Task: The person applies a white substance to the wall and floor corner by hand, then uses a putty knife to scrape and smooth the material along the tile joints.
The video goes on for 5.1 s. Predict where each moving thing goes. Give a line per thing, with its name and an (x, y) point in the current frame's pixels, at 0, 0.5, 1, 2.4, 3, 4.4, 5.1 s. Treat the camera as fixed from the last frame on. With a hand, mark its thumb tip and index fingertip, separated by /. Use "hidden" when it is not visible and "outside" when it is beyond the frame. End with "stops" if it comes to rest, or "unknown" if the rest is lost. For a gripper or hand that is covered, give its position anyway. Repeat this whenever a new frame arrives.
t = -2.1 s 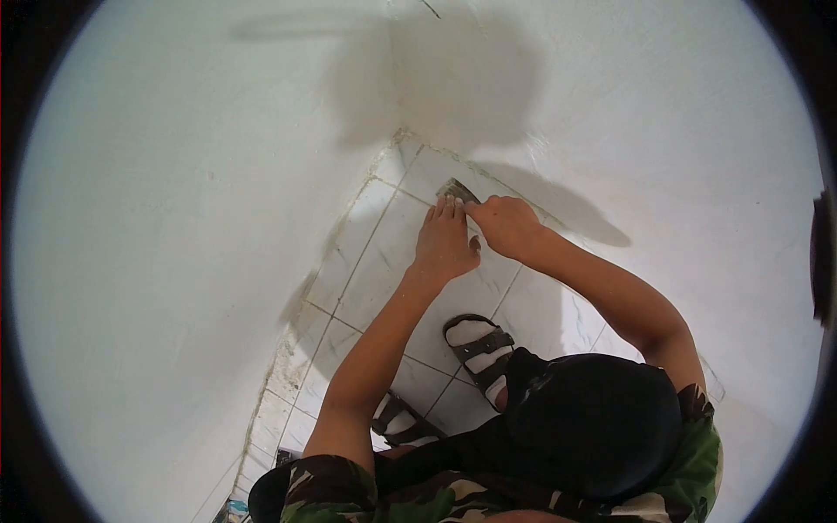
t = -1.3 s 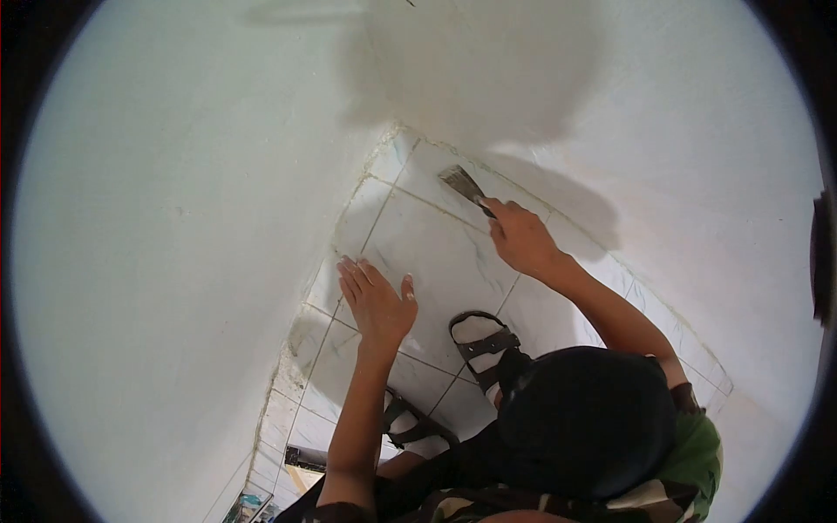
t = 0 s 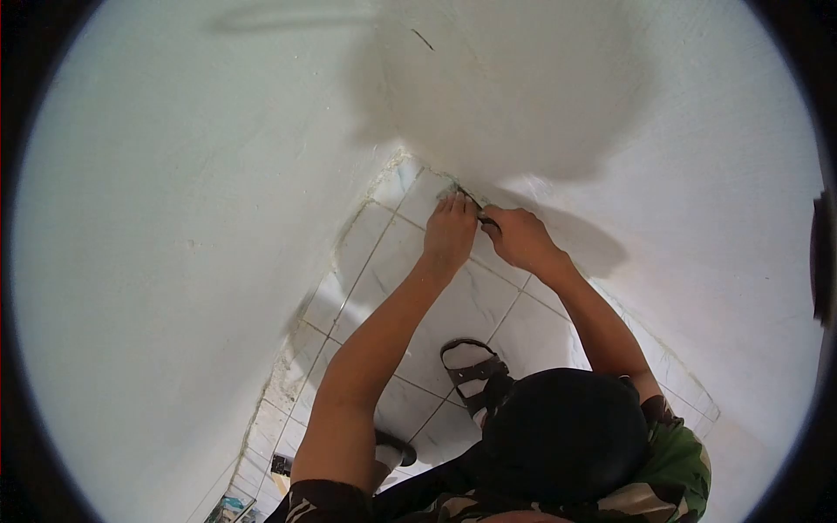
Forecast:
left hand: (467, 219)/(466, 201) (465, 218)/(465, 203) (467, 221)/(469, 207) (457, 218)/(456, 205) (458, 215)/(458, 202) (455, 212)/(452, 195) (449, 215)/(448, 200)
right hand: (488, 230)/(486, 219) (487, 228)/(486, 218) (492, 226)/(493, 221) (476, 223)/(476, 215) (476, 222)/(480, 216) (472, 217)/(473, 209) (467, 213)/(470, 207)

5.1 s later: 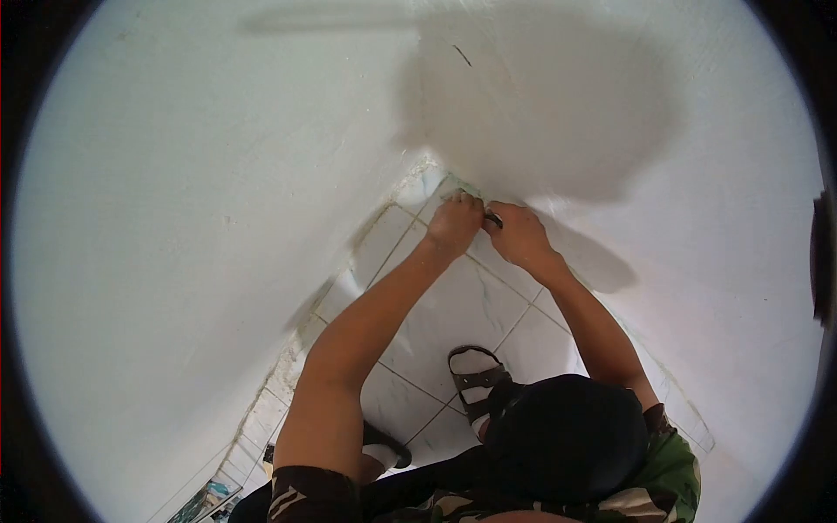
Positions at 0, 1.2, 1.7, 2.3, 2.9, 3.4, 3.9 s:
putty knife with black handle: (481, 212) (527, 324) (599, 351) (622, 357) (638, 372) (610, 358) (566, 300)
left hand: (468, 224)/(469, 210) (474, 214)/(446, 179) (491, 233)/(468, 200) (508, 241)/(482, 211) (546, 273)/(533, 242) (562, 367)/(569, 355) (530, 324)/(538, 295)
right hand: (487, 223)/(490, 218) (538, 345)/(542, 332) (594, 368)/(598, 358) (614, 371)/(621, 361) (626, 383)/(638, 378) (601, 379)/(616, 367) (569, 321)/(570, 304)

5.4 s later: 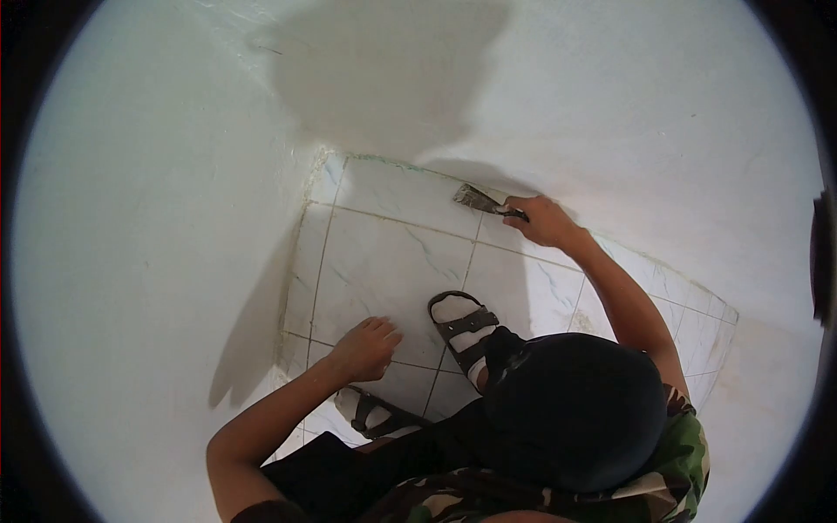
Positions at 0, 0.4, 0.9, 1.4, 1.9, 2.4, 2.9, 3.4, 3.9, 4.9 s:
putty knife with black handle: (494, 207) (495, 205) (492, 205) (494, 214) (502, 210) (506, 214) (508, 218) (502, 210) (500, 211) (513, 213)
left hand: (385, 354)/(397, 337) (428, 299)/(431, 274) (478, 218)/(474, 208) (486, 218)/(478, 208) (490, 218)/(480, 206) (491, 216)/(482, 208) (490, 217)/(482, 203) (481, 213)/(473, 202) (481, 214)/(474, 204) (490, 217)/(484, 203)
right hand: (507, 221)/(508, 209) (508, 217)/(506, 204) (502, 220)/(503, 210) (504, 224)/(504, 216) (505, 220)/(502, 210) (519, 226)/(520, 218) (525, 221)/(532, 238) (521, 213)/(528, 228) (520, 212)/(527, 229) (529, 212)/(539, 229)

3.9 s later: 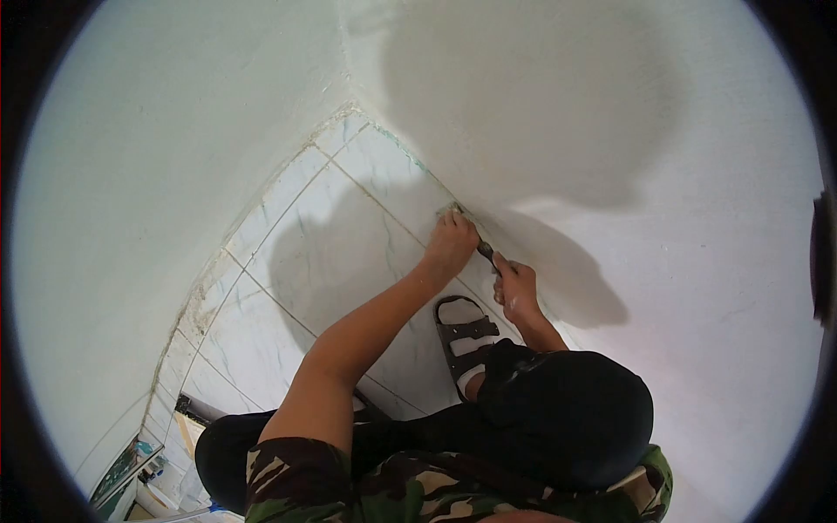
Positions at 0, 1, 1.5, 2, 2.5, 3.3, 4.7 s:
putty knife with black handle: (480, 243) (490, 251) (493, 255) (493, 254) (488, 251) (479, 240) (481, 249)
left hand: (461, 237)/(459, 225) (468, 244)/(469, 229) (472, 251)/(471, 241) (475, 245)/(472, 236) (468, 246)/(468, 235) (463, 236)/(462, 226) (469, 243)/(466, 236)

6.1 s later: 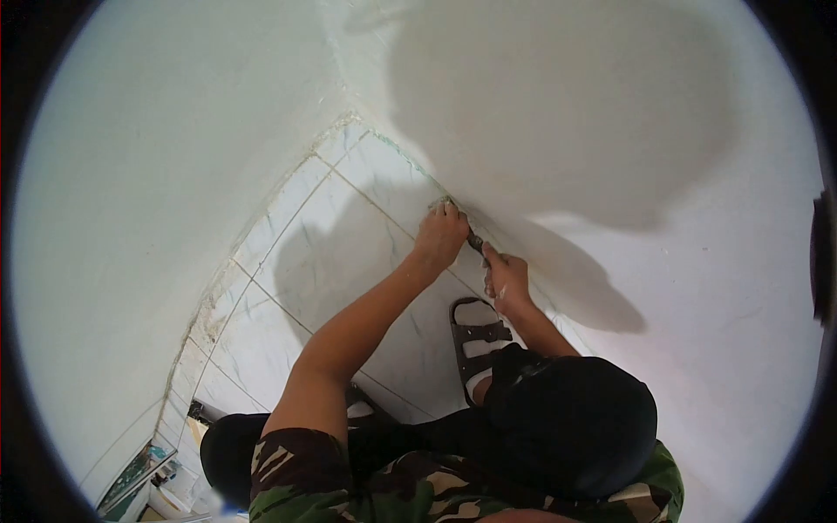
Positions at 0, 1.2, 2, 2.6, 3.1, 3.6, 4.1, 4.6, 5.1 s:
putty knife with black handle: (469, 235) (455, 210) (449, 211) (458, 212) (445, 204) (449, 221) (447, 213) stops
left hand: (454, 232)/(454, 222) (437, 204)/(434, 199) (432, 209)/(431, 203) (433, 204)/(433, 196) (429, 203)/(430, 195) (430, 213)/(431, 207) (421, 213)/(423, 189) stops
right hand: (484, 244)/(487, 265) (482, 218)/(488, 236) (475, 223)/(477, 242) (484, 222)/(482, 236) (473, 218)/(476, 241) (474, 231)/(476, 253) (473, 223)/(471, 241) (471, 215)/(469, 234) (470, 216)/(470, 237)

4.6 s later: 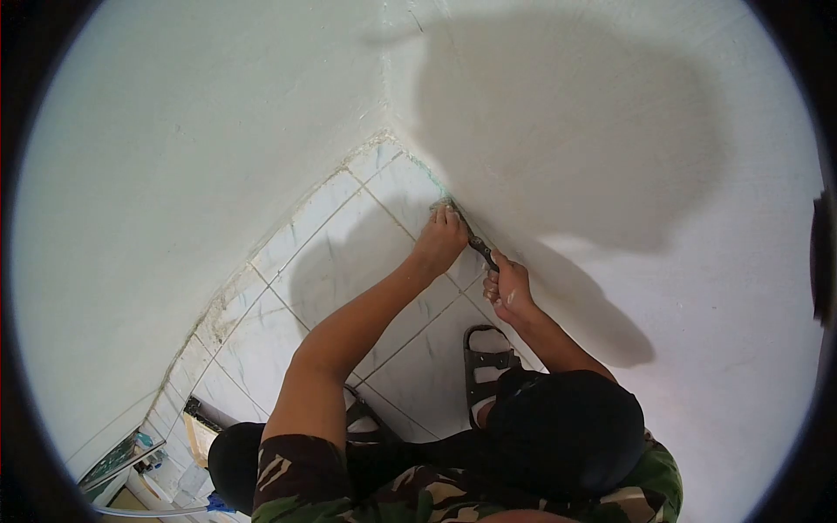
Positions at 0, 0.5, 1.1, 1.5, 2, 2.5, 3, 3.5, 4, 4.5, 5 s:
putty knife with black handle: (472, 238) (476, 241) (469, 239) (477, 258) (474, 254) (480, 265) (476, 268) (476, 270) (478, 264) (470, 256) (471, 235)
left hand: (452, 234)/(451, 216) (453, 236)/(455, 222) (449, 240)/(453, 227) (453, 247)/(455, 237) (453, 247)/(455, 238) (458, 252)/(458, 242) (454, 253)/(456, 243) (457, 259)/(459, 248) (456, 257)/(457, 246) (451, 248)/(454, 238) (454, 225)/(454, 216)
right hand: (497, 247)/(494, 266) (498, 249)/(496, 270) (491, 255)/(494, 278) (495, 262)/(500, 286) (493, 263)/(497, 286) (498, 272)/(498, 295) (496, 271)/(496, 296) (495, 282)/(498, 309) (498, 272)/(502, 298) (488, 263)/(485, 288) (494, 236)/(490, 258)

